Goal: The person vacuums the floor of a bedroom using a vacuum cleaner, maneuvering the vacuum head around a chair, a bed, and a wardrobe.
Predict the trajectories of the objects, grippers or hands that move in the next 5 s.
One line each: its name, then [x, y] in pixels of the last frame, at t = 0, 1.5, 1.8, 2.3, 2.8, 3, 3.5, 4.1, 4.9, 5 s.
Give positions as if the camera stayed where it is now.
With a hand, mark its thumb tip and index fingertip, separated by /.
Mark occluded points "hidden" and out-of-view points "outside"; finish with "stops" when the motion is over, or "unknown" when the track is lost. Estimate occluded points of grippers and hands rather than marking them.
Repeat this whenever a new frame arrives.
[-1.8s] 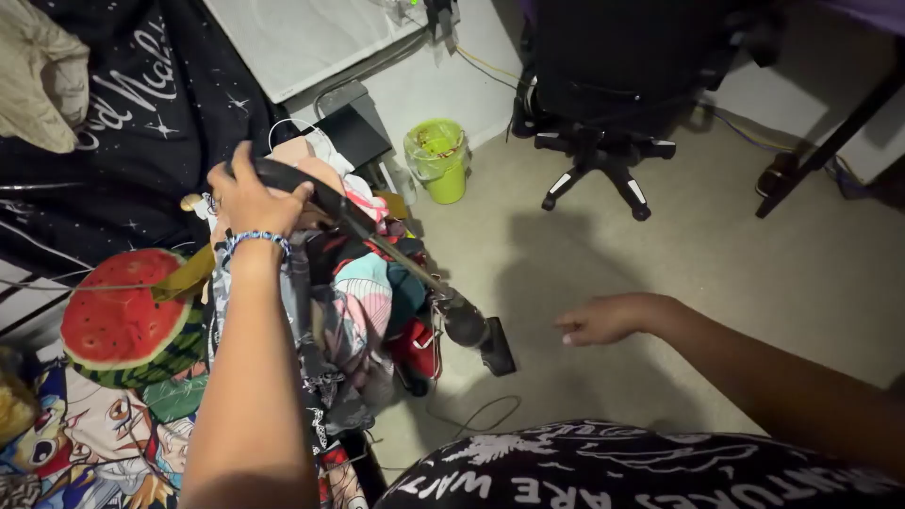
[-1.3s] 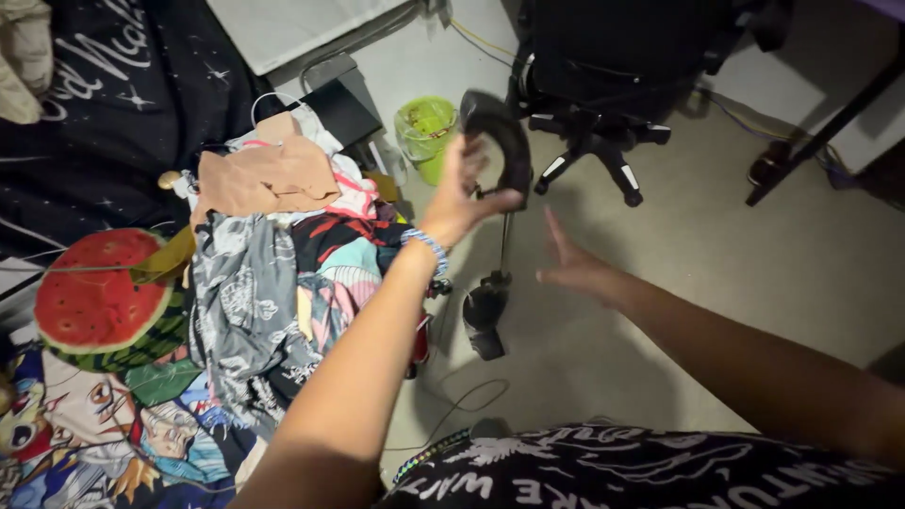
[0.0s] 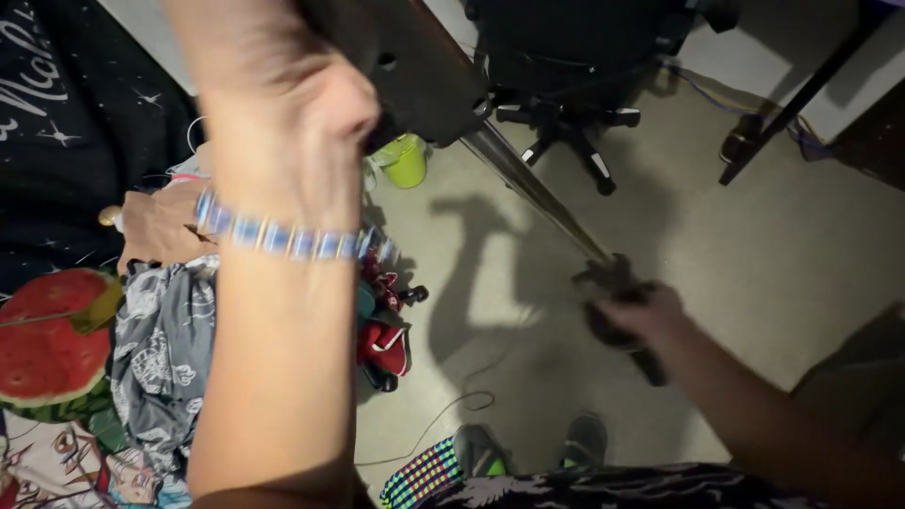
black corded stick vacuum cleaner: [516, 177] [650, 270] [638, 325] [637, 354] [651, 332] [640, 317] [680, 299] [723, 301] [614, 305] [614, 295]
left hand: outside [762, 252]/[718, 243] [706, 337]/[699, 304] [660, 389]/[654, 387] [680, 394]/[677, 372] [646, 360]/[650, 351] [674, 360]/[676, 336] [753, 350]/[729, 350] [605, 385]/[614, 367] [605, 372]/[612, 352]
right hand: [642, 285]/[616, 274] [645, 223]/[613, 234] [650, 256]/[614, 267] [646, 314]/[624, 324] [672, 345]/[632, 353] [655, 343]/[623, 355] [665, 300]/[649, 317] [697, 335]/[707, 347] [585, 326]/[578, 332] [583, 315]/[579, 321]

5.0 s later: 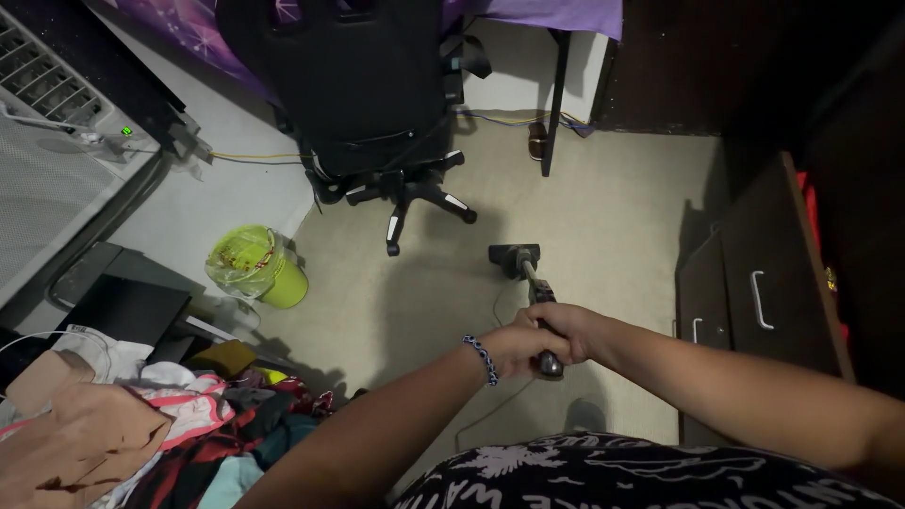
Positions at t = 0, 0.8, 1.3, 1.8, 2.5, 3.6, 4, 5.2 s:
black corded stick vacuum cleaner: [537, 291] [552, 194] [540, 151] [541, 103] [545, 61] [554, 72] [570, 75] [577, 115]
left hand: [569, 355]/[563, 337] [583, 230]/[577, 226] [571, 182]/[567, 180] [570, 126]/[567, 128] [578, 67]/[575, 66] [592, 84]/[588, 84] [615, 87]/[612, 86] [638, 121]/[630, 126]
right hand: [524, 321]/[524, 328] [541, 218]/[539, 227] [534, 174]/[531, 182] [533, 122]/[534, 132] [538, 85]/[537, 95] [552, 93]/[552, 105] [571, 102]/[573, 115] [585, 140]/[589, 150]

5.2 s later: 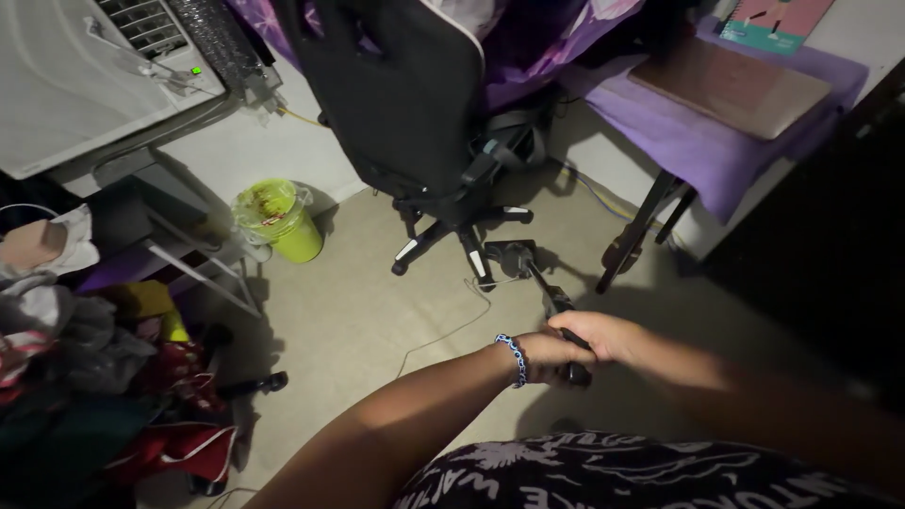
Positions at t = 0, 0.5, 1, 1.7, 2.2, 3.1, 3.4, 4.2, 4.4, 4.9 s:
black corded stick vacuum cleaner: [549, 297] [545, 254] [516, 278] [429, 377] [381, 327] [363, 336] [321, 335] [272, 294] [270, 278] [249, 278]
left hand: [596, 366]/[594, 360] [581, 278]/[575, 273] [548, 285]/[543, 288] [451, 389]/[438, 393] [405, 333]/[402, 330] [351, 363]/[373, 270] [329, 370]/[314, 258] [264, 298]/[241, 241] [258, 284]/[223, 213] [232, 262]/[228, 275]
right hand: [547, 328]/[545, 343] [531, 256]/[527, 264] [495, 262]/[493, 273] [395, 347]/[404, 360] [370, 314]/[374, 316] [355, 312]/[362, 313] [306, 300]/[312, 310] [232, 251]/[237, 270] [217, 239]/[227, 262] [243, 275]/[211, 234]

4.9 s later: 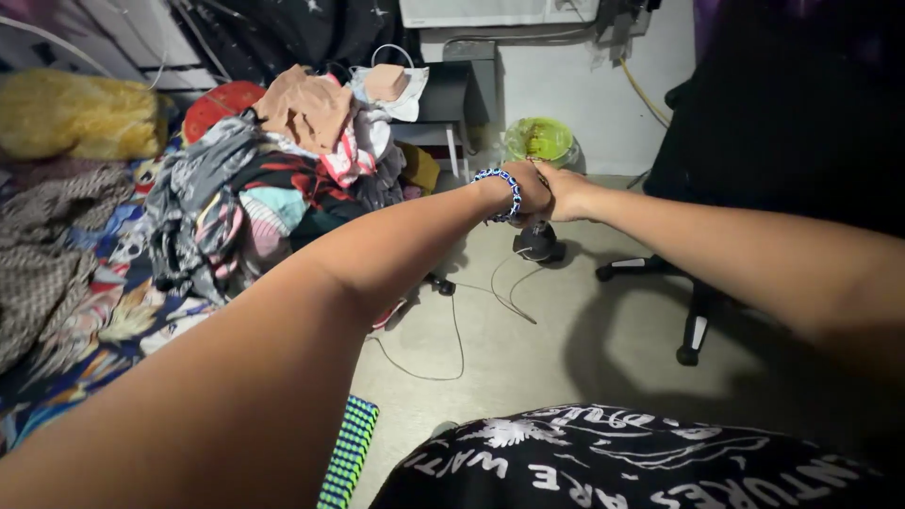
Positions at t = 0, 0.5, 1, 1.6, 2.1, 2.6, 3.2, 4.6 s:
black corded stick vacuum cleaner: [537, 226] [501, 230] [424, 254] [422, 242] [526, 209] [591, 174] [560, 189] [488, 200]
left hand: [543, 207]/[528, 214] [525, 232]/[520, 227] [436, 265]/[432, 259] [416, 264]/[416, 254] [524, 231]/[525, 225] [595, 194]/[599, 190] [557, 213]/[569, 201] [472, 219]/[489, 211]
right hand: [532, 218]/[530, 164] [518, 233]/[501, 197] [427, 267]/[422, 230] [432, 253]/[420, 228] [531, 221]/[525, 205] [595, 194]/[590, 159] [567, 208]/[566, 183] [496, 213]/[500, 189]

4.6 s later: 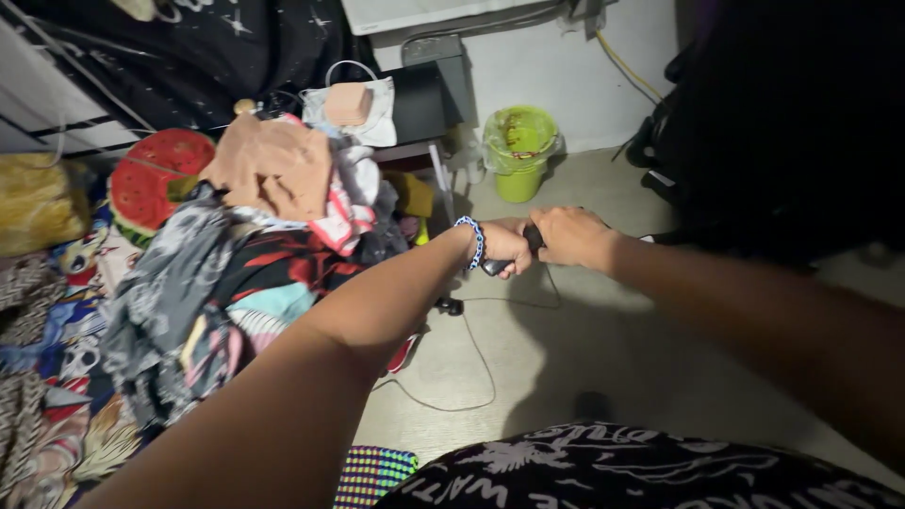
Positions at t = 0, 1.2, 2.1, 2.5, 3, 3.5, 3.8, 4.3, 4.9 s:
black corded stick vacuum cleaner: [532, 240] [620, 201] [485, 314] [520, 357] [729, 440] [806, 430] [794, 404] [756, 439] [711, 473]
left hand: [521, 269]/[535, 252] [598, 225]/[619, 210] [479, 349]/[483, 334] [521, 407]/[528, 387] [749, 506]/[746, 486] [841, 496]/[809, 457] [833, 462]/[795, 418] outside/[750, 483] outside/[705, 493]
right hand: [543, 253]/[540, 223] [613, 221]/[619, 194] [489, 332]/[481, 298] [529, 376]/[507, 329] [728, 451]/[710, 412] [792, 447]/[757, 415] [775, 410]/[746, 385] [745, 465]/[716, 433] [698, 495]/[674, 457]

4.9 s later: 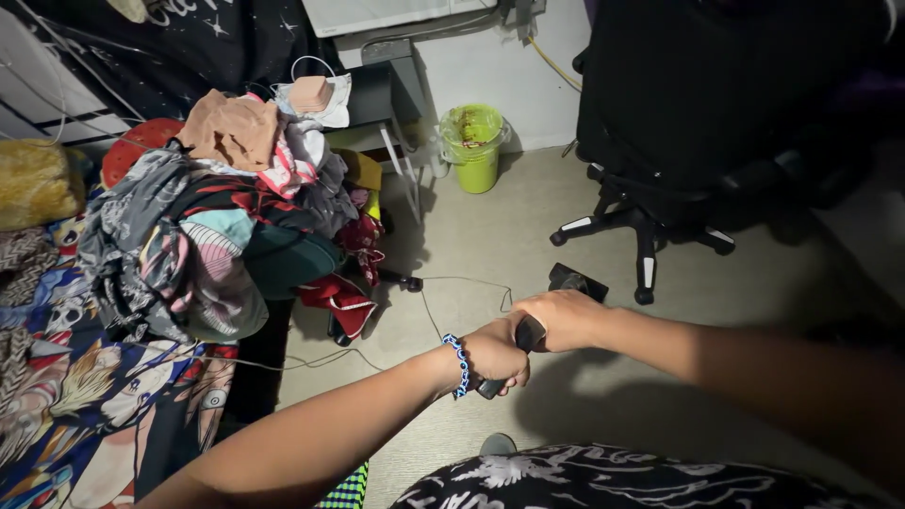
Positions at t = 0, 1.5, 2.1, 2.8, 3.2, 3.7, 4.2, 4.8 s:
black corded stick vacuum cleaner: [537, 325] [601, 280] [504, 325] [608, 328] [649, 321] [576, 315] [480, 326] [467, 333]
left hand: [522, 378]/[533, 341] [594, 327]/[597, 287] [447, 370]/[502, 328] [543, 355]/[605, 323] [591, 346]/[638, 315] [526, 344]/[550, 330] [439, 378]/[453, 346] [480, 390]/[455, 343]
right hand: [532, 346]/[519, 322] [626, 315]/[607, 261] [503, 355]/[490, 315] [601, 348]/[599, 320] [647, 349]/[642, 302] [565, 343]/[566, 303] [470, 348]/[450, 316] [479, 343]/[444, 321]

